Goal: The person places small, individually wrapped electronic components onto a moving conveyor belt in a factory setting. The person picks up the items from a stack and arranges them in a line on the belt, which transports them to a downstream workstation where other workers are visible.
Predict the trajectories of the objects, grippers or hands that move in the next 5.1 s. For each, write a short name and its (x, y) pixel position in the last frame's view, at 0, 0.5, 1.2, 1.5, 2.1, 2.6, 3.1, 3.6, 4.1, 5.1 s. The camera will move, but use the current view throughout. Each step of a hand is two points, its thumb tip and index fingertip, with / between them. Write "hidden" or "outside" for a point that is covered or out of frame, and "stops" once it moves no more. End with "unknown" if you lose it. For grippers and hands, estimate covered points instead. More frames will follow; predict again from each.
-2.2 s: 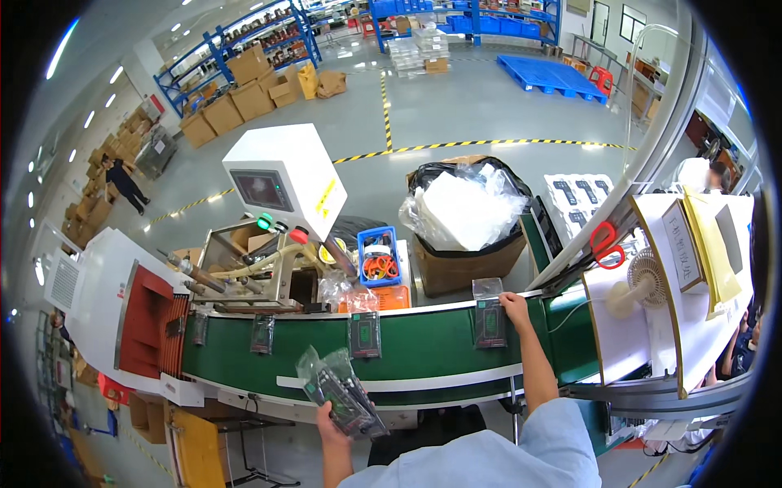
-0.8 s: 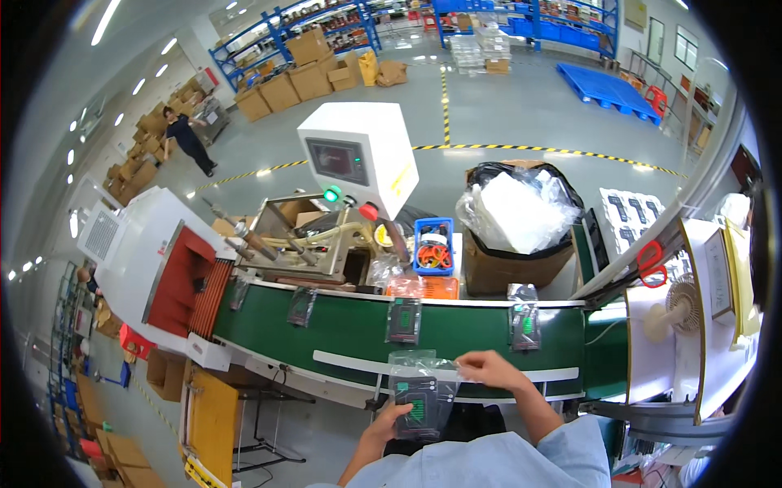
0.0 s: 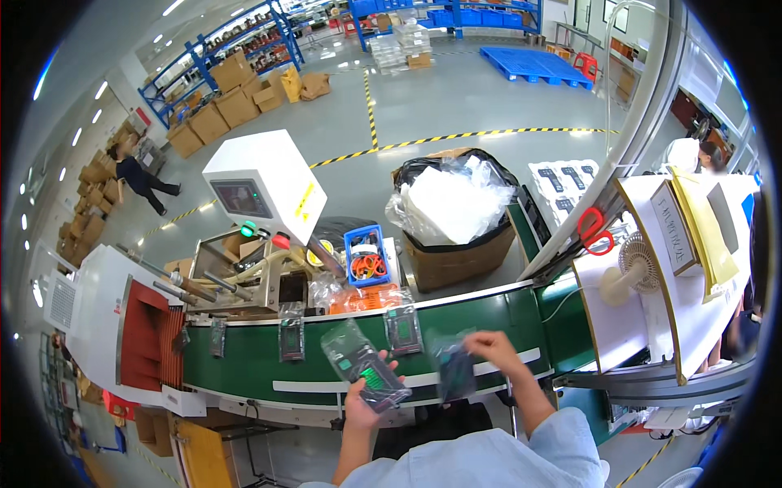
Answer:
bagged black component: (453, 366) (482, 312) (256, 343) stops
small stack of bagged components: (367, 368) (370, 395) (408, 395) (425, 401) (412, 395) (439, 375) (538, 302) (483, 307) (468, 305) hidden
left hand: (363, 383)/(379, 360) (371, 403)/(382, 382) (406, 412)/(410, 398) (416, 420)/(421, 411) (397, 405)/(408, 398) (418, 398)/(426, 389) (394, 411)/(396, 405) (398, 415)/(402, 410) (368, 437)/(371, 433) (609, 385)/(597, 375)
right hand: (473, 341)/(469, 341) (492, 289)/(493, 291) (430, 356)/(424, 366) (419, 379)/(417, 376) (425, 388)/(420, 384) (455, 351)/(451, 352) (542, 272)/(542, 274) (492, 288)/(493, 292) (482, 282)/(491, 284) (600, 410)/(595, 410)

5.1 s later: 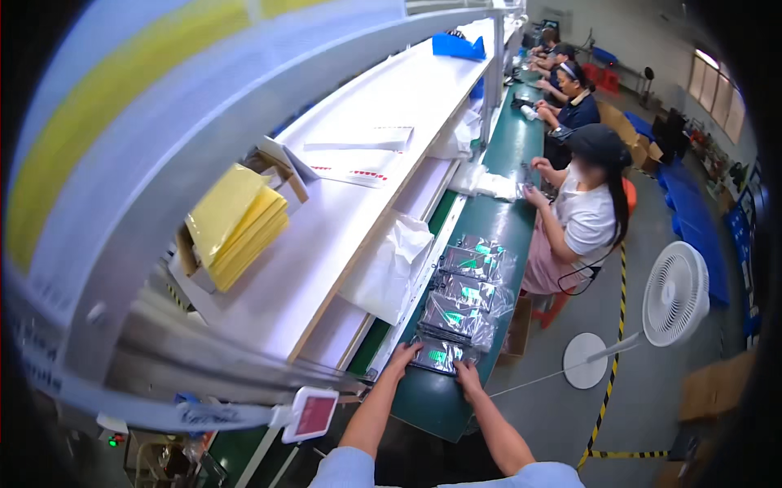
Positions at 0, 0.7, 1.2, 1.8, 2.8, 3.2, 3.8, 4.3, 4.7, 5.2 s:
stack of bagged components: (437, 355) (448, 395) (383, 460) outside outside outside (249, 483) (222, 476) (217, 485) (231, 485)
bagged black component: hidden hidden hidden hidden (225, 405) (213, 409) (119, 454) stops
bagged black component: hidden hidden hidden hidden hidden hidden hidden (131, 464) (190, 405) (204, 408)
left hand: (425, 346)/(415, 344) (437, 405)/(432, 403) (393, 485)/(382, 465) outside outside outside outside/(271, 487) outside/(233, 478) outside/(225, 486) outside/(238, 487)
right hand: (455, 361)/(459, 361) (476, 391)/(480, 383) (386, 466)/(379, 445) outside (260, 364)/(263, 363) (256, 377)/(261, 369) (232, 456)/(237, 459) (240, 453)/(245, 454) (250, 372)/(253, 375) (255, 375)/(263, 373)

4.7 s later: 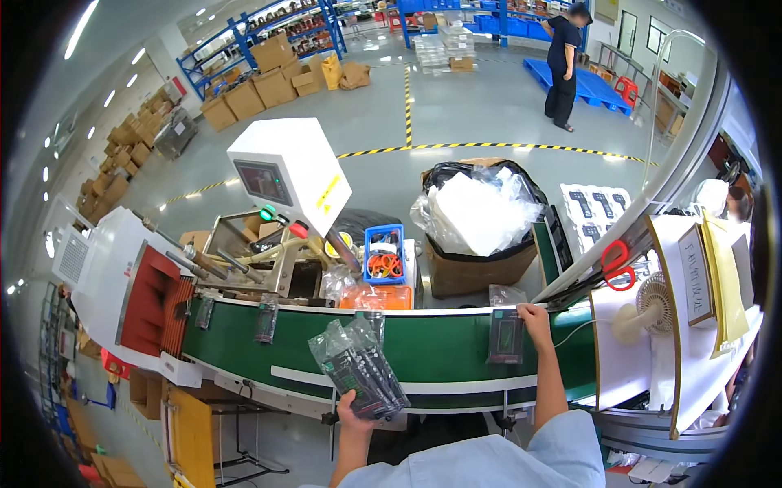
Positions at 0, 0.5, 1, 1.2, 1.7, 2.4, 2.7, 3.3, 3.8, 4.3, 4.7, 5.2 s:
stack of bagged components: (359, 371) (375, 384) (395, 381) (399, 381) (393, 373) (339, 371) (359, 374) (377, 378) (396, 385) (393, 387) (398, 384) (343, 361)
bagged black component: (506, 329) (485, 326) (246, 322) stops
bagged black component: hidden hidden hidden hidden (419, 386) (538, 325) (530, 325) (482, 328) (341, 331) stops
bagged black component: hidden hidden hidden hidden hidden hidden hidden hidden hidden hidden (402, 414) (435, 394)
left hand: (351, 393)/(364, 378) (368, 403)/(380, 390) (393, 401)/(402, 391) (397, 401)/(405, 392) (390, 387)/(399, 373) (328, 386)/(346, 366) (350, 393)/(369, 372) (375, 396)/(386, 385) (392, 407)/(397, 394) (392, 408)/(396, 391) (393, 401)/(400, 386) (353, 381)/(364, 356)
right hand: (516, 312)/(512, 314) (500, 308)/(504, 311) (426, 364)/(421, 365) (428, 365)/(423, 367) (435, 361)/(432, 360) (552, 304)/(549, 304) (542, 305)/(540, 307) (497, 310)/(501, 308) (421, 362)/(415, 361) (438, 346)/(435, 335) (431, 380)/(428, 378) (459, 367)/(456, 369)

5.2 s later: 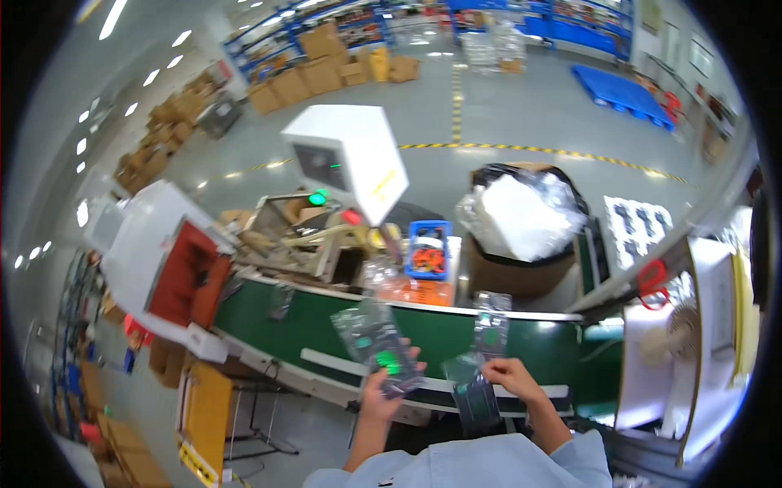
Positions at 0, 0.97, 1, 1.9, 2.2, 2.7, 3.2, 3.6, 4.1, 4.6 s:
stack of bagged components: (380, 351) (412, 375) (415, 375) (430, 389) (433, 390) (461, 386) (516, 388) (571, 337) (516, 332) (524, 330)
bagged black component: (472, 393) (523, 333) (520, 333) (494, 333) stops
left hand: (387, 372)/(401, 348) (414, 398)/(423, 377) (417, 398)/(425, 379) (425, 412)/(434, 402) (428, 410)/(438, 401) (457, 406)/(465, 395) (415, 369)/(424, 363) (421, 398)/(425, 393) (404, 412)/(408, 406) (453, 454)/(465, 452)
right hand: (491, 370)/(488, 371) (536, 315)/(537, 316) (535, 315)/(535, 316) (467, 361)/(466, 360) (475, 363)/(470, 358) (482, 379)/(477, 375) (532, 368)/(529, 365) (586, 315)/(584, 315) (536, 315)/(535, 316) (520, 378)/(521, 376)

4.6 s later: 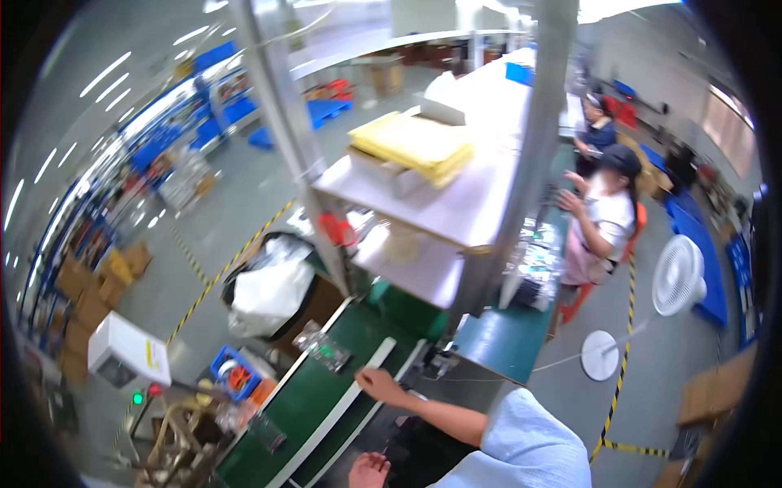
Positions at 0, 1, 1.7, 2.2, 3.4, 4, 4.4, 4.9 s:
pile of bagged components: (534, 262) (530, 263) (512, 306) stops
stack of bagged components: hidden hidden hidden hidden (503, 351) (515, 364) (532, 384) (516, 440)
left hand: (393, 452)/(404, 442) (511, 304)/(508, 305) (492, 343)/(492, 340) (483, 344)/(473, 345) (494, 342)/(477, 346) (506, 371)/(490, 366) (509, 399)/(504, 394) (526, 459)/(485, 435)
right hand: (360, 371)/(362, 369) (525, 237)/(528, 242) (496, 278)/(496, 284) (551, 279)/(550, 283) (520, 346)/(511, 348) (534, 358)/(524, 350) (550, 370)/(530, 369) (519, 434)/(488, 421)

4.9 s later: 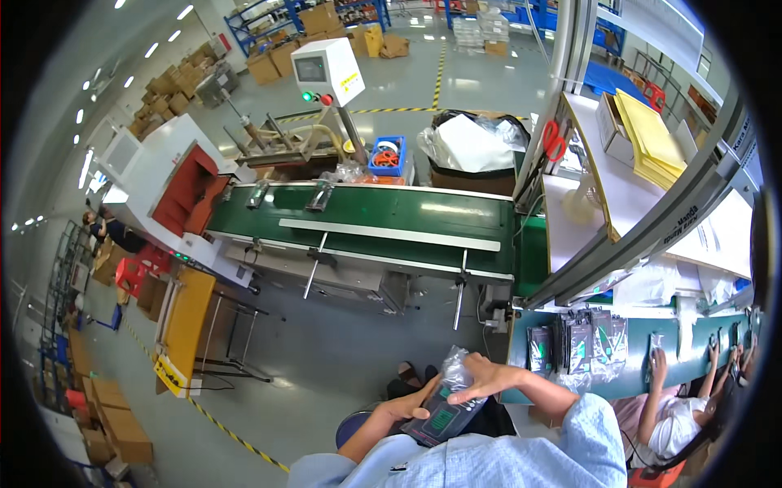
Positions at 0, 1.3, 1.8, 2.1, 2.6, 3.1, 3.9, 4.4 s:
stack of bagged components: (446, 403) (325, 332) (313, 295) (323, 265) (337, 235) (351, 248) (311, 258) (312, 250)
bagged black component: hidden (362, 198) (356, 196) (268, 163) stops
bagged black component: hidden hidden hidden hidden hidden (332, 153) (354, 194) (325, 161)
left hand: (426, 418)/(443, 374) (297, 346)/(323, 344) (297, 297)/(320, 299) (303, 274)/(326, 277) (325, 248)/(346, 251) (332, 252)/(352, 252) (295, 262)/(313, 257) (287, 263)/(306, 257)
right hand: (454, 400)/(460, 368) (394, 187)/(394, 192) (379, 192)/(383, 196) (343, 198)/(348, 203) (340, 204)/(343, 210) (382, 178)/(381, 182) (384, 196)/(387, 201) (338, 205)/(341, 217)

